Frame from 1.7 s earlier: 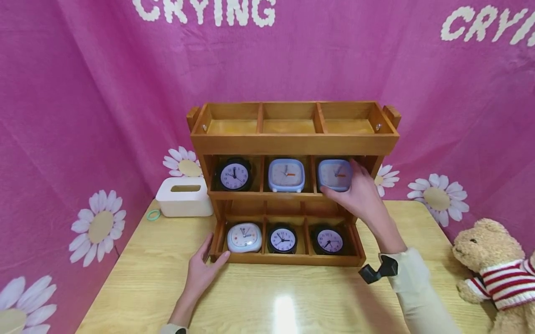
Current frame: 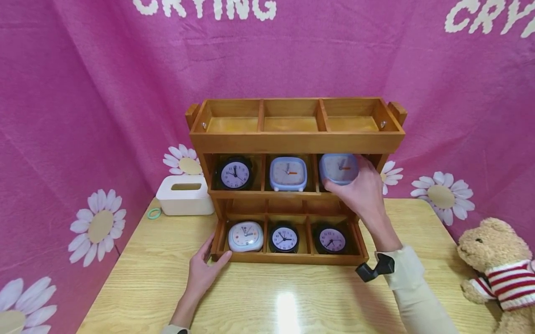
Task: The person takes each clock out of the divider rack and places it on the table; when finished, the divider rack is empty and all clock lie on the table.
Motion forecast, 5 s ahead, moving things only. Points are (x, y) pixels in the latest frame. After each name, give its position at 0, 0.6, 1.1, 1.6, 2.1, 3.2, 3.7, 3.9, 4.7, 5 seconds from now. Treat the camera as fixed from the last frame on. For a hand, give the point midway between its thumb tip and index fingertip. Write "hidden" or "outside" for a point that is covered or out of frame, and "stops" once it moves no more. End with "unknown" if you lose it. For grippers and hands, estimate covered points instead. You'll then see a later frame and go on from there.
light blue square alarm clock: (339, 169) (346, 173) (371, 197) (408, 220) (402, 221) (406, 210) stops
right hand: (338, 167) (346, 171) (371, 194) (406, 215) (403, 218) (406, 208) (410, 208) (413, 207) (399, 191) (378, 189)

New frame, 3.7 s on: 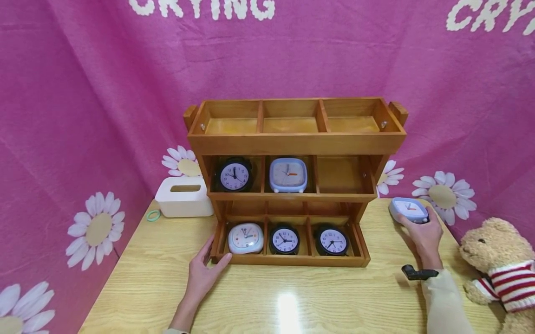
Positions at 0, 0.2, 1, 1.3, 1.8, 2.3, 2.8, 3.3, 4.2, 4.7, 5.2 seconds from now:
light blue square alarm clock: (288, 174) (288, 174) (288, 174) (288, 174) (288, 174) (288, 174) (286, 174) (284, 173) (283, 171) (303, 180) (331, 190)
right hand: (411, 208) (415, 207) (401, 191) (379, 190) (330, 186) (300, 183) (290, 176) (286, 174) (283, 170) (305, 179) (333, 188)

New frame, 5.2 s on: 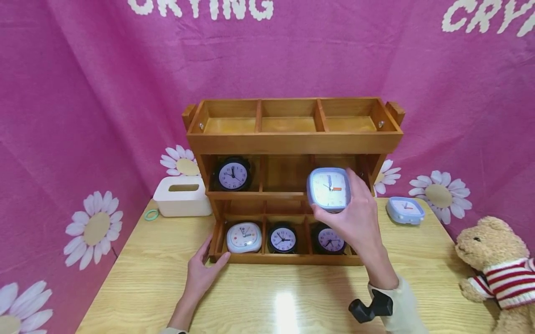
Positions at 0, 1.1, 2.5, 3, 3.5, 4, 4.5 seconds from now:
light blue square alarm clock: (329, 189) (400, 200) (381, 215) (374, 216) stops
right hand: (331, 187) (401, 196) (383, 211) (376, 213) (375, 212) (377, 214) (383, 210)

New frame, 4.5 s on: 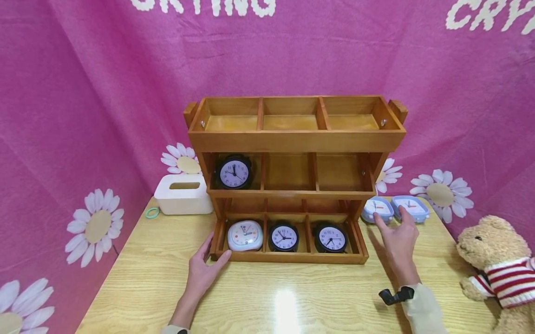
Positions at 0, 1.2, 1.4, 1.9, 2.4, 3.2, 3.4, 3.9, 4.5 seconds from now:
right hand: (385, 209) (353, 187) (330, 184) (288, 181) (264, 178) (245, 172) (240, 171) stops

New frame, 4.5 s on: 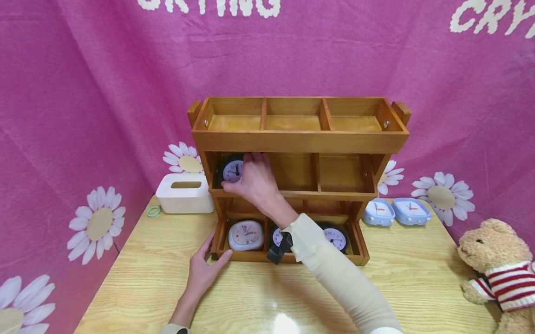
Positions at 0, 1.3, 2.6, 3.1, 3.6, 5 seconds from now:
black round twin-bell alarm clock: (235, 171) (237, 170) (246, 175) (250, 176) (267, 179) (352, 213)
right hand: (239, 172) (241, 178) (250, 174) (254, 179) (270, 181) (353, 213)

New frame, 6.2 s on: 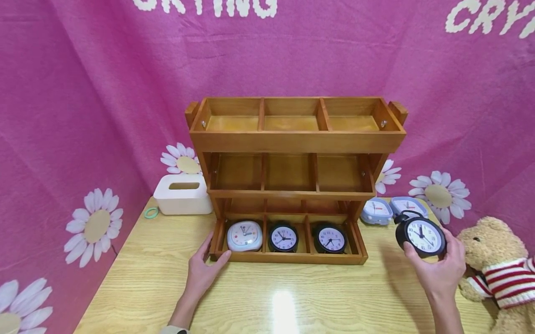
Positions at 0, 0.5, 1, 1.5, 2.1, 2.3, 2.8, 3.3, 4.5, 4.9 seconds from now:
black round twin-bell alarm clock: (422, 237) (420, 246) stops
right hand: (419, 234) (416, 243) (419, 245) (419, 245) (416, 239) (411, 235) (373, 236) (355, 242) stops

